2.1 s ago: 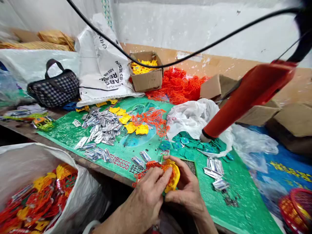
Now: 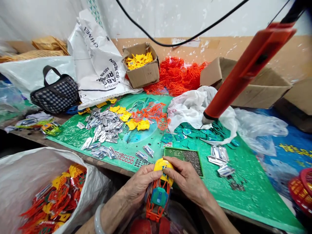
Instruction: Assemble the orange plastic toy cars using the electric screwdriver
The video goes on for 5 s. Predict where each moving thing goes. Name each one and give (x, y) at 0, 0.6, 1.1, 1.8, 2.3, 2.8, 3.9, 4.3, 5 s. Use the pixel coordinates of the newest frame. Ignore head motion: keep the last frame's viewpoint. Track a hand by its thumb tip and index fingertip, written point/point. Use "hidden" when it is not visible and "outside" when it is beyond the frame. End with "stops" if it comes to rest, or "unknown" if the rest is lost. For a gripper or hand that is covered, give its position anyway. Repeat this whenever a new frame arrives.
orange toy car with yellow hood: (159, 190) (161, 193) (152, 193) (156, 202) (157, 202) (157, 201) (158, 201) (158, 201) (156, 197)
red electric screwdriver: (246, 72) (246, 72) (233, 96) (193, 129) (198, 134) (197, 135) (186, 142) (191, 143) (193, 144)
left hand: (165, 175)/(168, 173) (164, 173)/(169, 173) (157, 173)/(159, 172) (162, 179)/(164, 181) (163, 179)/(166, 181) (163, 178)/(166, 180) (162, 177)/(165, 179) (163, 177)/(165, 180) (160, 175)/(163, 179)
right hand: (164, 168)/(159, 159) (167, 171)/(167, 159) (217, 92)/(250, 69) (174, 143)/(178, 139) (175, 147)/(179, 146) (175, 148)/(178, 148) (168, 156)/(175, 148) (166, 158)/(172, 147) (173, 153)/(181, 140)

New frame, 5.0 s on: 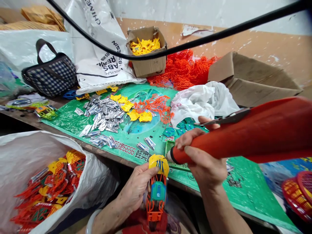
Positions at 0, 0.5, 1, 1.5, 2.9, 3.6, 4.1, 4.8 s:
red electric screwdriver: (246, 135) (222, 132) (218, 135) (247, 134) (243, 156) (230, 135) (223, 135) (230, 131)
left hand: (163, 168)/(164, 171) (162, 166)/(161, 172) (163, 168)/(162, 171) (162, 167)/(162, 169) (162, 168)/(161, 170) (160, 169)/(162, 170) (160, 170)/(162, 173) (154, 165)/(158, 170)
right hand: (183, 147)/(193, 133) (179, 144)/(184, 141) (176, 146)/(181, 141) (194, 147)/(207, 133) (176, 164)/(192, 139) (183, 144)/(194, 126) (177, 145)/(184, 137) (183, 141)/(191, 134)

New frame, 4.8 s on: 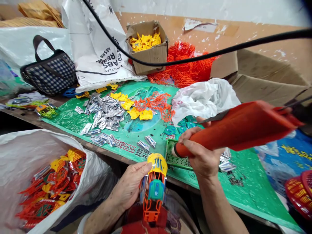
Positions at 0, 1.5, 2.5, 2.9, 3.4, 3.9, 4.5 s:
orange toy car with yellow hood: (155, 187) (155, 189) (154, 192) (154, 195) (152, 191) (87, 189) (61, 173)
red electric screwdriver: (234, 130) hidden hidden hidden hidden hidden (60, 96)
left hand: (154, 163)/(159, 168) (154, 163)/(157, 169) (154, 165)/(158, 171) (155, 167)/(158, 174) (155, 166)/(156, 170) (86, 174)/(101, 165) (66, 170)/(72, 167)
right hand: (184, 140)/(193, 132) (179, 164)/(192, 127) (170, 168)/(188, 137) (169, 171)/(185, 147) (182, 167)/(193, 137) (26, 160)/(55, 131) (76, 117)/(84, 117)

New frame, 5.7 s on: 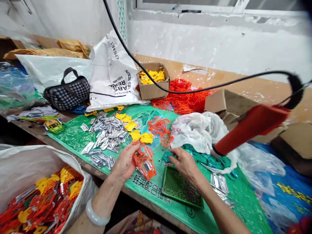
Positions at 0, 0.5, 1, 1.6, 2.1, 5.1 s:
orange toy car frame: (144, 161) (146, 167) (148, 166) (153, 164) (156, 164) (266, 205)
teal plastic car roof piece: (167, 157) (164, 159) (161, 162) (162, 163) (164, 162) outside
left hand: (140, 143)/(139, 143) (140, 151)/(141, 150) (148, 155)/(143, 148) (155, 158)/(154, 157) (161, 160)/(159, 157) unknown
right hand: (171, 157)/(170, 155) (164, 156)/(166, 153) (165, 163)/(157, 163) (154, 166)/(155, 160) (162, 168)/(160, 161) outside/(304, 229)

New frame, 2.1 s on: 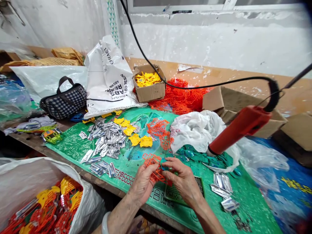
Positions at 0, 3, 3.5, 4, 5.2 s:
orange toy car frame: (157, 169) (272, 206) (230, 187) (202, 173) (181, 175)
teal plastic car roof piece: (165, 166) outside (248, 209) (212, 188) (187, 181)
right hand: (163, 172)/(160, 166) outside unknown

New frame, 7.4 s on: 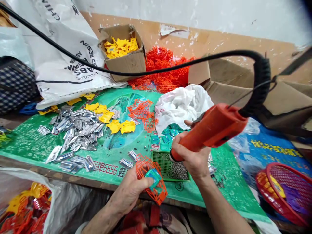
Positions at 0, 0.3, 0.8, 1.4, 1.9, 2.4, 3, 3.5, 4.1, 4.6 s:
red electric screwdriver: (209, 131) (208, 135) (207, 135) (239, 138) (226, 159) (218, 156) (228, 163) (238, 161) (215, 137) (208, 137)
left hand: (156, 179)/(157, 167) (157, 182)/(158, 174) (157, 180)/(156, 175) (158, 182)/(159, 171) (160, 182)/(160, 169) (160, 181)/(161, 170) (162, 182)/(161, 173) (160, 180)/(162, 167) (155, 177)/(154, 175) (156, 175)/(155, 172)
right hand: (174, 142)/(182, 127) (174, 141)/(190, 125) (173, 143)/(186, 131) (184, 147)/(196, 134) (184, 170)/(199, 133) (175, 170)/(191, 131) (169, 172)/(185, 142) (175, 172)/(193, 131) (176, 145)/(185, 132) (173, 146)/(180, 144)

